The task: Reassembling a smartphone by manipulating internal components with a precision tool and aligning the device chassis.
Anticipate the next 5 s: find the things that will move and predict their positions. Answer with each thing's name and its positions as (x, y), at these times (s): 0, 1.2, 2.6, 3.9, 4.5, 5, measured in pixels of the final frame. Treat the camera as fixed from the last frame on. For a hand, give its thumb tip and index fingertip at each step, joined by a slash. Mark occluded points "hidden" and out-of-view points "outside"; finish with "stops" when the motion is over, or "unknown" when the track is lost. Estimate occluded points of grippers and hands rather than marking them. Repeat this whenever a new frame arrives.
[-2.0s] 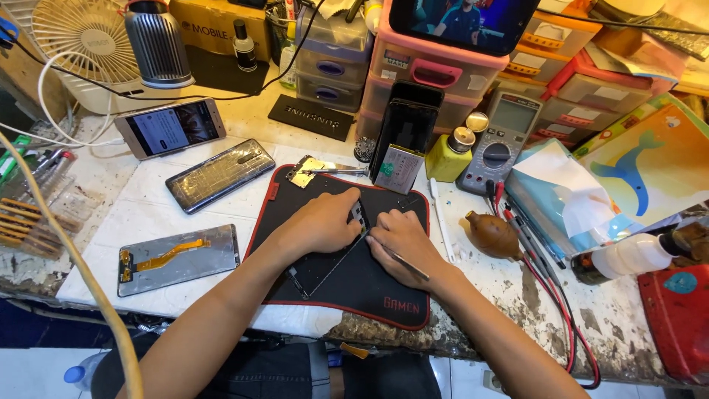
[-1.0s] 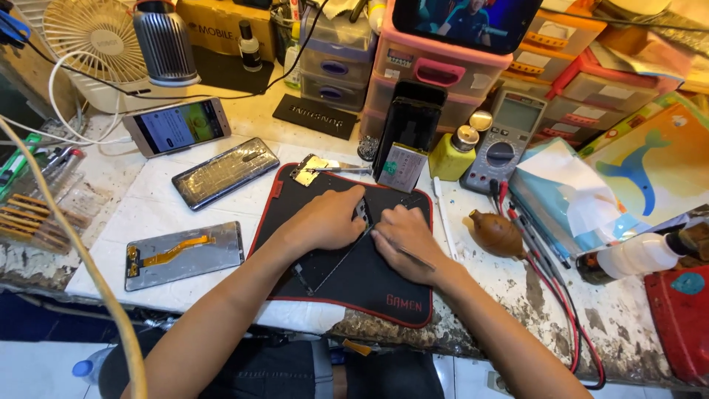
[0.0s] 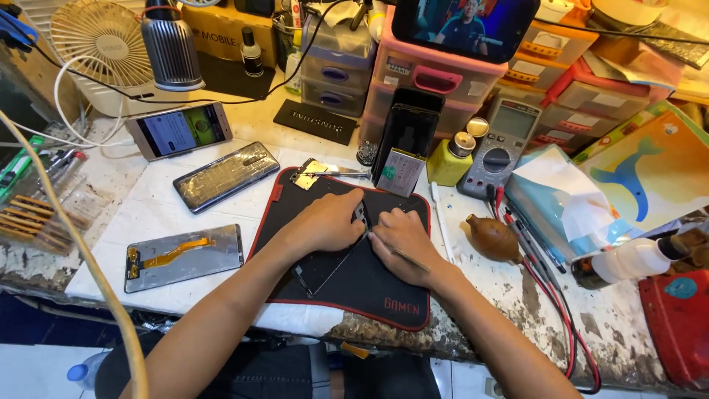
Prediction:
thin metal precision tool: (400, 252) (408, 259) (427, 231) (396, 262) stops
left hand: (361, 223)/(359, 202) (361, 222)/(354, 198) (357, 222)/(352, 195) (361, 224)/(357, 214) stops
right hand: (368, 237)/(382, 247) (376, 235)/(392, 254) (398, 215)/(392, 240) (375, 243)/(385, 254) stops

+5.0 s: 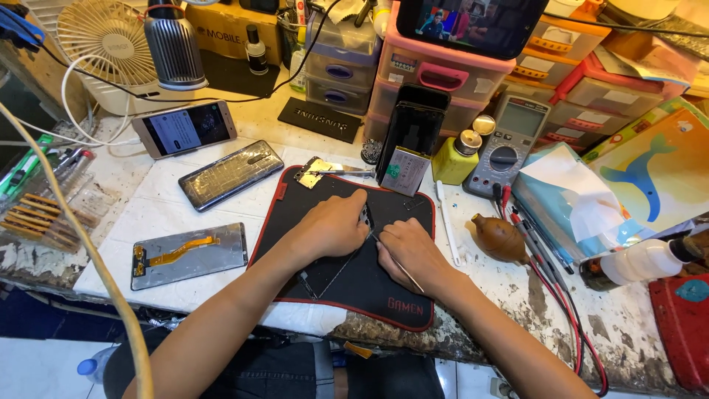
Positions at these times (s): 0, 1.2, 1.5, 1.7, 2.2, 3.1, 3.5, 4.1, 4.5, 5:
thin metal precision tool: (399, 264) (400, 261) (400, 263) (400, 261) (400, 261) (399, 269) (401, 264) (397, 290) (404, 256) (398, 265)
right hand: (376, 246)/(385, 253) (377, 243)/(387, 254) (376, 245)/(385, 257) (377, 243)/(388, 256) (376, 242)/(385, 255) (369, 249)/(382, 262) (375, 246)/(385, 260) (361, 279)/(368, 285) (380, 236)/(392, 253) (377, 247)/(385, 255)

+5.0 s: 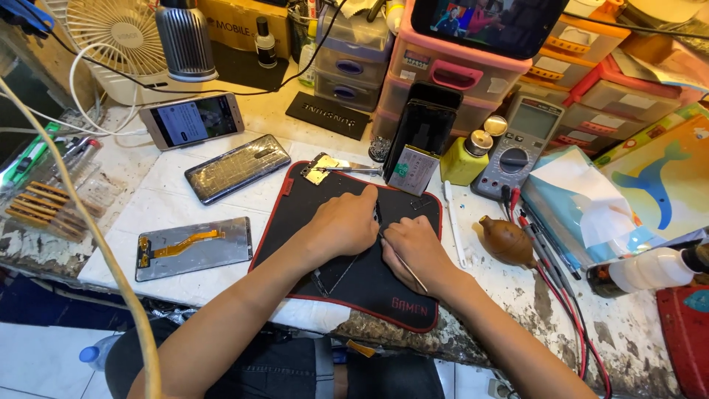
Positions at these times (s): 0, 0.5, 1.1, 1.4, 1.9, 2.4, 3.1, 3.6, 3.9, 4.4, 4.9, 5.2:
black smartphone chassis: (345, 248) (343, 248) (390, 245) (389, 243) (356, 253) (356, 250) (361, 252) (379, 263) (380, 267) (395, 264) (394, 276) (395, 274)
thin metal precision tool: (403, 264) (411, 254) (437, 240) (432, 242) (428, 242) (434, 232) (405, 235) (399, 244) (399, 243) (407, 235) (399, 241) (397, 240)
left hand: (373, 220)/(368, 209) (370, 218)/(365, 208) (381, 200)/(386, 176) (384, 202)/(387, 173) (362, 211)/(367, 194) (362, 211)/(366, 196) (367, 212)/(374, 204) (375, 221)/(379, 211) (379, 225)/(386, 218) (379, 225)/(376, 213) (372, 224)/(381, 223) (376, 223)/(381, 223)
right hand: (383, 245)/(390, 254) (391, 231)/(397, 250) (419, 204)/(401, 205) (414, 209)/(399, 207) (419, 217)/(417, 182) (406, 233)/(399, 216) (400, 231)/(397, 228) (395, 242)/(395, 243) (398, 237)/(398, 241) (402, 231)/(399, 229) (397, 238)/(394, 240) (394, 239)/(392, 243)

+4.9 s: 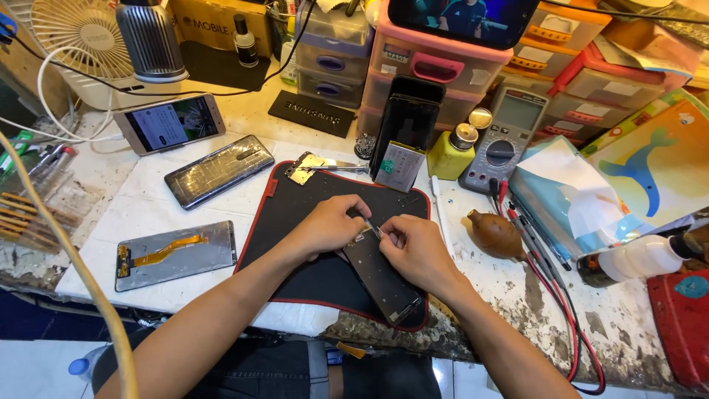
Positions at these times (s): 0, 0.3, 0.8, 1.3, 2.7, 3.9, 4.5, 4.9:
thin metal precision tool: (385, 238) (384, 238) (381, 237) (380, 235) (384, 237) (385, 227) (401, 223) (401, 220)
right hand: (383, 235)/(380, 238) (380, 236)/(379, 241) (378, 234)/(378, 242) (379, 233)/(378, 240) (388, 236)/(380, 225) (380, 224)/(384, 228) (397, 214)/(399, 222) (397, 220)/(398, 221)

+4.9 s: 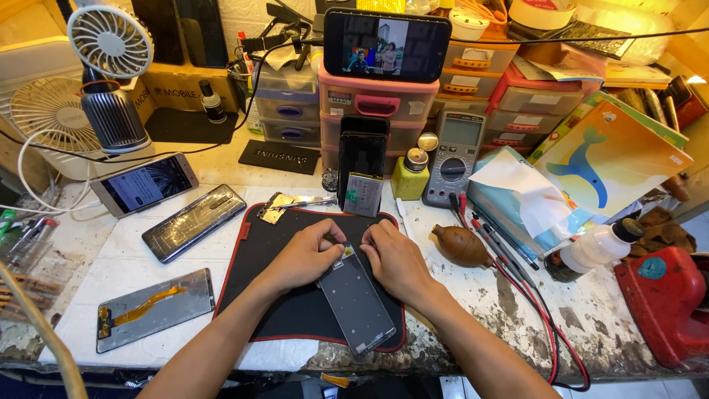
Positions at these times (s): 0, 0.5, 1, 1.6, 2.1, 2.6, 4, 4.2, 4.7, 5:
thin metal precision tool: (369, 244) (368, 241) (369, 251) (362, 257) (363, 257) (364, 261) (363, 262) (366, 252) (363, 260) (366, 258)
right hand: (365, 244)/(366, 245) (369, 241)/(363, 238) (361, 250)/(360, 243) (360, 255)/(355, 251) (358, 256)/(352, 249) (357, 259)/(354, 256) (358, 259)/(354, 257) (365, 249)/(360, 246) (358, 257)/(353, 257) (361, 250)/(357, 249)

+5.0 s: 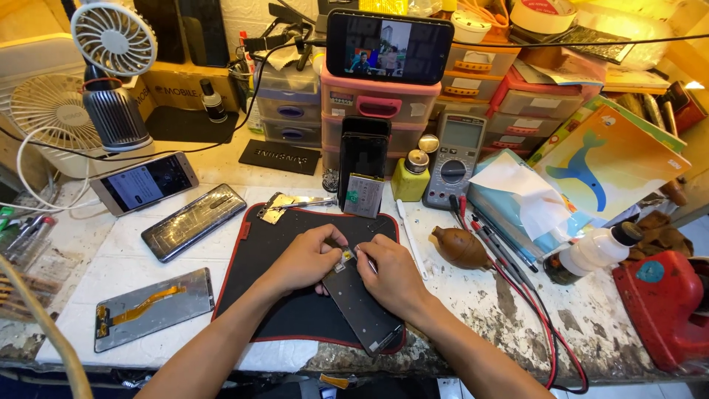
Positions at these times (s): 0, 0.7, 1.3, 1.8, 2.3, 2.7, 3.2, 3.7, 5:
right hand: (361, 251)/(357, 250) (357, 255)/(354, 257) (359, 260)/(355, 259) (360, 258)/(357, 256) (360, 259)/(357, 259) (362, 258)/(359, 258) (360, 255)/(359, 261) (363, 258)/(361, 264) (357, 255)/(352, 252)

